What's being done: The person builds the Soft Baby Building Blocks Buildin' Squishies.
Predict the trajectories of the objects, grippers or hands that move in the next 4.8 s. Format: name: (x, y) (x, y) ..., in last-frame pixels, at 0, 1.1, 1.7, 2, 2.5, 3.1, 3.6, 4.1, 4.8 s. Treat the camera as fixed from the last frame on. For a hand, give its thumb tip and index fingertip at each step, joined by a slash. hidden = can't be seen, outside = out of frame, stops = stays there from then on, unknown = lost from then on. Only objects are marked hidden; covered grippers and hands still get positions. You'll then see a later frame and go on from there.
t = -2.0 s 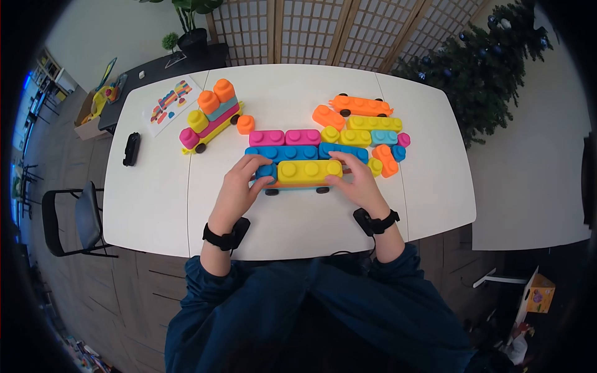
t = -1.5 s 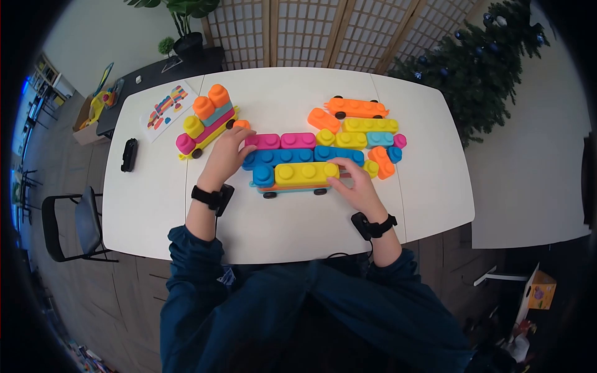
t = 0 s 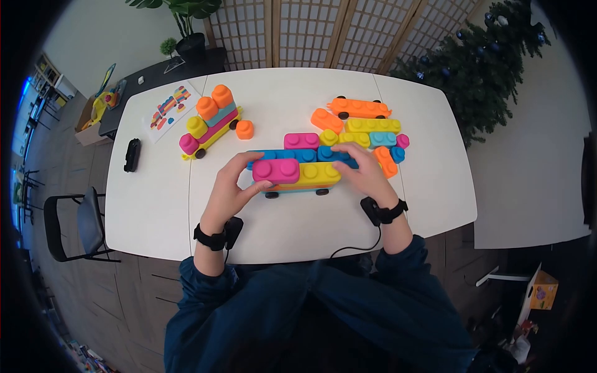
pink two-stud block: (301, 141) (327, 165) (322, 167) (323, 169) (323, 176) stops
blue four-stud block: (283, 155) (283, 155) (283, 155) (283, 155) (283, 155) (279, 153) (296, 153) (299, 164) (301, 165)
left hand: (271, 180)/(262, 154) (267, 177)/(259, 156) (268, 177)/(260, 157) (269, 177)/(262, 157) (260, 173)/(257, 154) (249, 164)/(252, 145) (258, 164)/(257, 137) (262, 179)/(256, 154) (265, 178)/(260, 153)
right hand: (333, 163)/(334, 147) (337, 166)/(338, 151) (324, 174)/(323, 154) (322, 178)/(323, 157) (345, 155)/(344, 139) (331, 175)/(332, 156) (336, 155)/(338, 133) (340, 162)/(339, 145) (342, 166)/(340, 150)

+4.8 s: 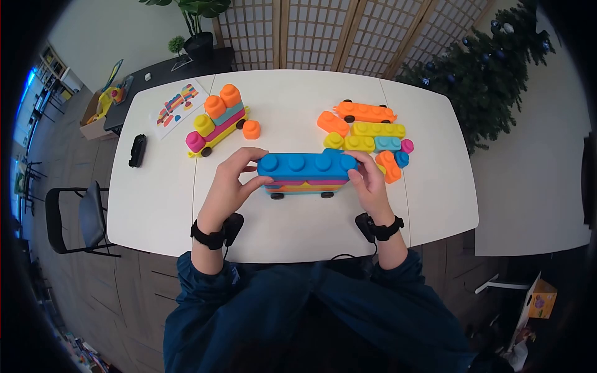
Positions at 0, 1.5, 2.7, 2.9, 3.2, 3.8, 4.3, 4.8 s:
teal wheeled block wagon: (302, 191) hidden (302, 188) (299, 187) (294, 135) (295, 111) (296, 119) (295, 120)
yellow three-stud block: (309, 187) (309, 187) (310, 184) (308, 184) (306, 128) (304, 102) (304, 110) (304, 111)
pink two-stud block: (287, 183) (287, 183) (285, 178) (282, 178) (273, 116) (280, 94) (279, 101) (279, 103)
pink two-stud block: (326, 182) (326, 182) (327, 179) (324, 178) (322, 122) (316, 94) (317, 104) (317, 104)
blue four-stud block: (307, 166) hidden (308, 163) (305, 163) (301, 100) (301, 81) (301, 88) (301, 88)
orange single-stud block: (251, 130) (257, 124) (267, 157) (264, 156) (253, 83) (268, 72) (268, 76) (268, 77)
yellow wheeled wagon with stepped blocks: (217, 123) (217, 123) (217, 123) (217, 123) (217, 123) (217, 123) (230, 109) (232, 123)
left hand: (271, 178)/(267, 152) (254, 130)/(253, 114) (271, 189)/(264, 155) (268, 182)/(267, 161) (257, 127)/(256, 108) (269, 102)/(264, 93) (235, 96)/(219, 74) (233, 119)/(225, 97)

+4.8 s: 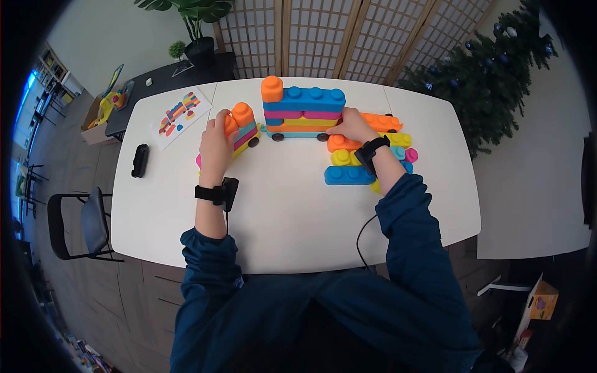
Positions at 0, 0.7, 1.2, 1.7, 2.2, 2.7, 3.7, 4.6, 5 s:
orange wheeled base: (377, 122) (369, 120) (390, 106) (310, 213) (315, 208) (316, 204) (318, 218) (313, 214) (320, 213)
blue three-stud block: (350, 175) (350, 175) (350, 175) (350, 175) (350, 175) (350, 175) (319, 191) (308, 197) (308, 197)
left hand: (236, 131)/(228, 109) (295, 165)/(292, 145) (281, 172)/(276, 155) (286, 220)/(284, 181) (287, 209)/(290, 188) (290, 209)/(290, 188) (291, 202)/(282, 167) (286, 203)/(284, 183) (293, 202)/(298, 186)
right hand: (327, 129)/(330, 114) (377, 123)/(373, 112) (398, 121)/(398, 101) (324, 212)/(313, 191) (337, 207)/(337, 187) (342, 200)/(345, 188) (340, 185)/(350, 172) (323, 197)/(332, 181) (342, 186)/(351, 173)

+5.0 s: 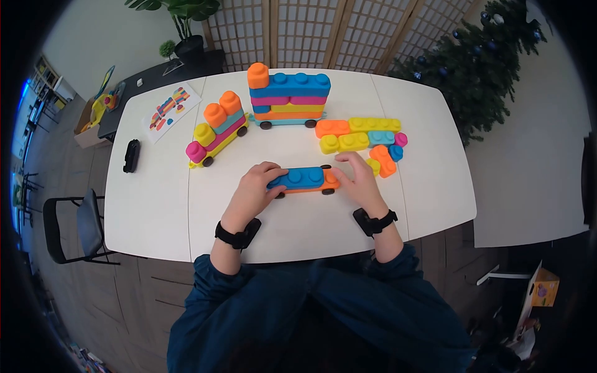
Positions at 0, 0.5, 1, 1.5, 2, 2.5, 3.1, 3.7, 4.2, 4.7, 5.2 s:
orange wheeled base: (306, 189) (309, 188) (305, 189) (303, 188) (303, 189) (303, 188) (302, 188) (293, 190) stops
blue three-stud block: (295, 178) (298, 177) (296, 177) (294, 176) (294, 176) (293, 176) (294, 176) (291, 185) stops
yellow single-stud block: (373, 166) (368, 166) (333, 174) (332, 174) (332, 175) (332, 173) (332, 175) hidden hidden hidden hidden
orange two-stud block: (383, 160) (383, 160) (383, 160) (383, 160) (383, 160) (383, 160) (383, 159) (287, 171) stops
left hand: (282, 187)/(286, 170) (284, 186)/(287, 170) (283, 184)/(286, 169) (281, 180)/(279, 158) (277, 182)/(274, 164) (276, 183)/(272, 165) (277, 182)/(273, 164) (277, 186)/(270, 153) (272, 179)/(268, 156) (269, 178)/(264, 158) (275, 182)/(269, 160)
right hand: (331, 169)/(339, 156) (370, 169)/(377, 159) (332, 179)/(337, 165) (331, 177)/(336, 164) (330, 178)/(337, 164) (334, 177)/(338, 162) (382, 168)/(392, 158) (299, 181)/(296, 158) (292, 182)/(290, 157) stops

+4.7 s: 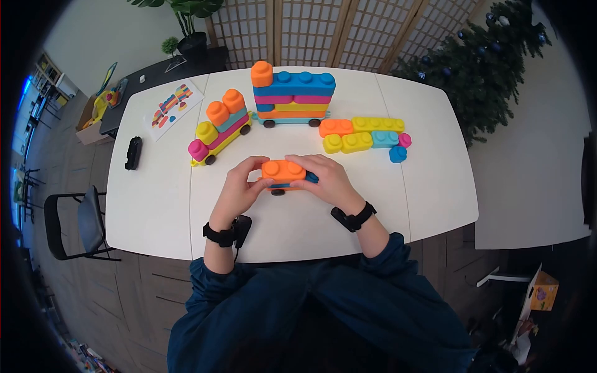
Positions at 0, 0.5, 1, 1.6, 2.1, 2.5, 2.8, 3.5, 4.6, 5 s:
orange wheeled base: (292, 189) (293, 189) (305, 187) (305, 186) (305, 186) (305, 186) (305, 187) (305, 186) (301, 187) (299, 186)
blue three-stud block: (287, 186) (290, 185) (303, 182) (303, 181) (301, 183) (299, 184) (299, 184) (301, 183) (299, 184) (293, 184)
orange two-stud block: (336, 127) (336, 127) (336, 127) (337, 126) (328, 166) (327, 169) (329, 170) (328, 169) (317, 171) (321, 171)
yellow two-stud block: (357, 142) (357, 142) (357, 142) (357, 142) (357, 142) (357, 142) (357, 142) (357, 142) (291, 158) (286, 163)
left hand: (271, 177)/(267, 157) (278, 182)/(272, 159) (282, 176)/(278, 157) (282, 176)/(275, 157) (282, 176)/(275, 157) (281, 175)/(278, 155) (283, 175)/(280, 155) (283, 180)/(278, 156) (284, 180)/(271, 144) (276, 170)/(274, 149)
right hand: (293, 184)/(288, 155) (294, 185)/(291, 156) (326, 150)/(330, 131) (344, 126)/(349, 117) (338, 164)/(342, 154) (329, 168)/(327, 156) (330, 170)/(328, 158) (343, 151)/(345, 135) (298, 160)/(302, 145) (290, 167)/(295, 153)

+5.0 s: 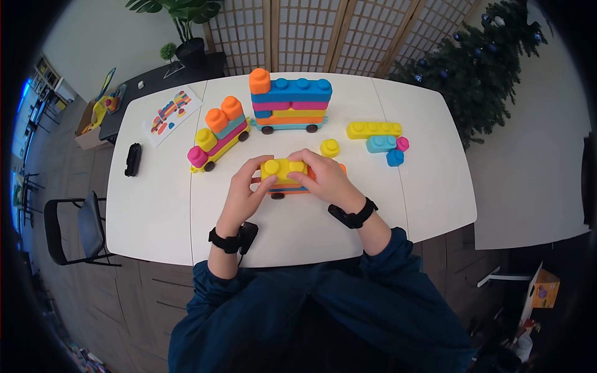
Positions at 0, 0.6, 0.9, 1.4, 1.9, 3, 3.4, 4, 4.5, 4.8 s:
orange two-stud block: (319, 176) (325, 175) (329, 175) (330, 175) (337, 174) (333, 177) (334, 176) (328, 183) (322, 184) (322, 184)
yellow single-stud block: (329, 147) (329, 147) (330, 148) (335, 142) (321, 171) (318, 170) stops
blue single-stud block: (395, 158) (395, 158) (395, 158) (395, 158) (395, 158) (395, 158) (396, 156) (343, 168) stops
right hand: (288, 173)/(294, 159) (318, 152)/(319, 135) (338, 147)/(335, 135) (335, 147)/(335, 132) (322, 178)/(318, 157) (341, 160)/(345, 136) (390, 155)/(403, 147) (345, 177)/(342, 153) (337, 179)/(334, 155) (337, 178)/(334, 153)

